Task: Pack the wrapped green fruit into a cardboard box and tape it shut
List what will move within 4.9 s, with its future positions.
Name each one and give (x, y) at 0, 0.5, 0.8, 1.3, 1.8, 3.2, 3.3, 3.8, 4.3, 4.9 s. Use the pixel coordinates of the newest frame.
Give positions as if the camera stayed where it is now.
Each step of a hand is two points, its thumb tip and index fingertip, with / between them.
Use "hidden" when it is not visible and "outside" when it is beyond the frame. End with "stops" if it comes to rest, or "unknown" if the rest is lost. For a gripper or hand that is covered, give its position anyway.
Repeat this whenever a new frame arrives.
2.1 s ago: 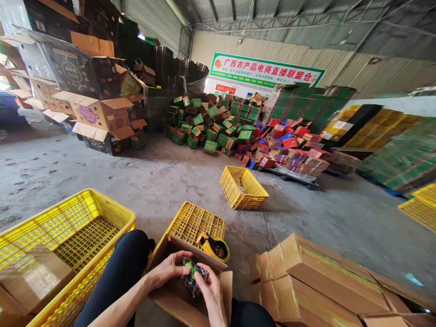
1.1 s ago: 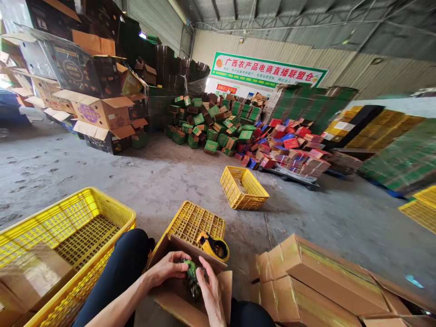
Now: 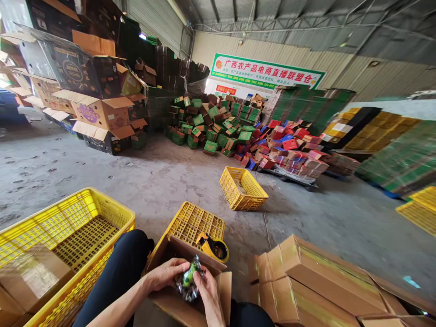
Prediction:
plastic-wrapped green fruit: (190, 276) (189, 275) (193, 272) (190, 276) (194, 261) (192, 268) (190, 269) (191, 274) stops
left hand: (190, 264)/(192, 273) (189, 265)/(191, 264) (188, 267)/(191, 263) (189, 266)/(189, 268) (188, 266)/(194, 256) (188, 265)/(196, 267) (188, 263)/(195, 268) (188, 266)/(193, 263) stops
right hand: (196, 271)/(193, 265) (198, 270)/(195, 265) (202, 269)/(199, 265) (198, 270)/(197, 263) (200, 268)/(203, 261) (198, 268)/(194, 259) (196, 268)/(194, 260) (205, 265)/(202, 258) (204, 265)/(203, 257) (205, 265)/(203, 264)

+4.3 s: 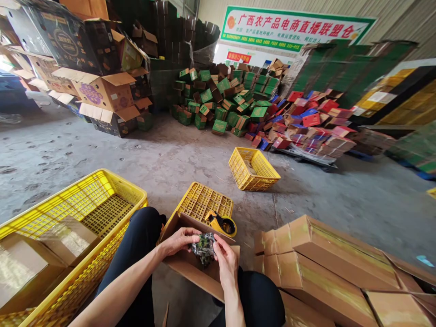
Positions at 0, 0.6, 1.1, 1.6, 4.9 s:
left hand: (200, 239)/(203, 237) (201, 244)/(205, 236) (198, 238)/(202, 228) (199, 238)/(203, 231) (199, 266)/(210, 241)

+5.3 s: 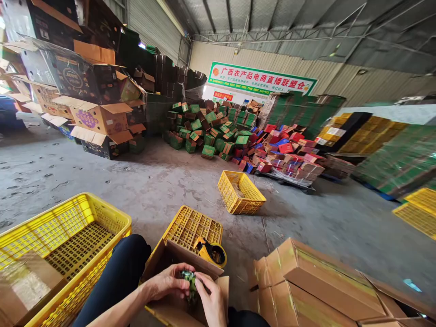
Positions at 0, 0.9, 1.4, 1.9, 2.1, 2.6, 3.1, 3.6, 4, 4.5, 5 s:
plastic-wrapped green fruit: (191, 282) (191, 279) (187, 282) (190, 282) (192, 282) (191, 282) (192, 282) (199, 279) (198, 281) (197, 285) hidden
left hand: (189, 286)/(194, 271) (187, 259)/(189, 267) (185, 261)/(185, 270) (187, 278)/(187, 270) (187, 270)/(188, 262) (187, 273)/(188, 268) (185, 275)/(187, 264) (175, 262)/(176, 256) (168, 280)/(175, 277) (167, 280)/(174, 274) (172, 256)/(172, 258)
right hand: (196, 278)/(193, 274) (205, 271)/(200, 271) (195, 278)/(191, 276) unknown

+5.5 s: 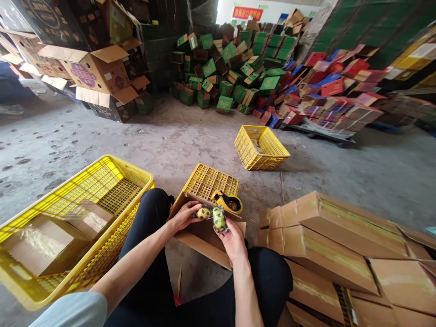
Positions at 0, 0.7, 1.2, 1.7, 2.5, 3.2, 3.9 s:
plastic-wrapped green fruit: (219, 219) (220, 221) (222, 223) (224, 223) (222, 225) (224, 225) (214, 231)
plastic-wrapped yellowish fruit: (203, 213) (203, 220) (204, 219) (210, 215) (212, 219) (208, 218) (205, 213)
left hand: (202, 205)/(200, 205) (207, 217)/(211, 213) (207, 214)/(209, 212) (202, 206)/(210, 204) (207, 219)/(210, 216) (207, 219)/(210, 214) (208, 220)/(206, 212)

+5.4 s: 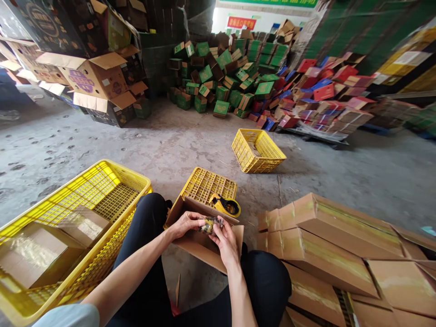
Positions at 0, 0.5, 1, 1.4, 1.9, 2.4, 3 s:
plastic-wrapped yellowish fruit: (210, 225) (209, 225) (209, 223) (209, 223) (212, 225) (206, 236) hidden
left hand: (205, 222)/(208, 221) (204, 221)/(209, 216) (204, 223)/(205, 214) (204, 223)/(206, 210) (206, 224)/(208, 218) (207, 221)/(208, 218) (188, 199)/(190, 196)
right hand: (216, 224)/(218, 216) (215, 226)/(217, 218) (215, 229)/(220, 213) (213, 226)/(218, 214) (215, 226)/(216, 218) (223, 224)/(219, 218) (244, 228)/(240, 223)

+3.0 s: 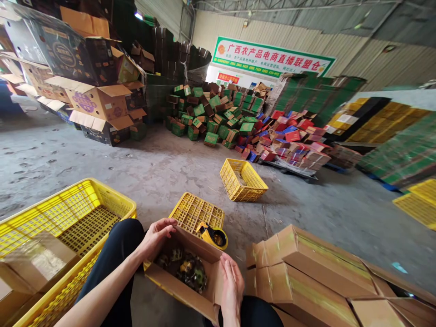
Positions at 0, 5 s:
open brown cardboard box: (187, 272) (197, 259)
right hand: (228, 259)/(224, 255) (214, 257)/(208, 256)

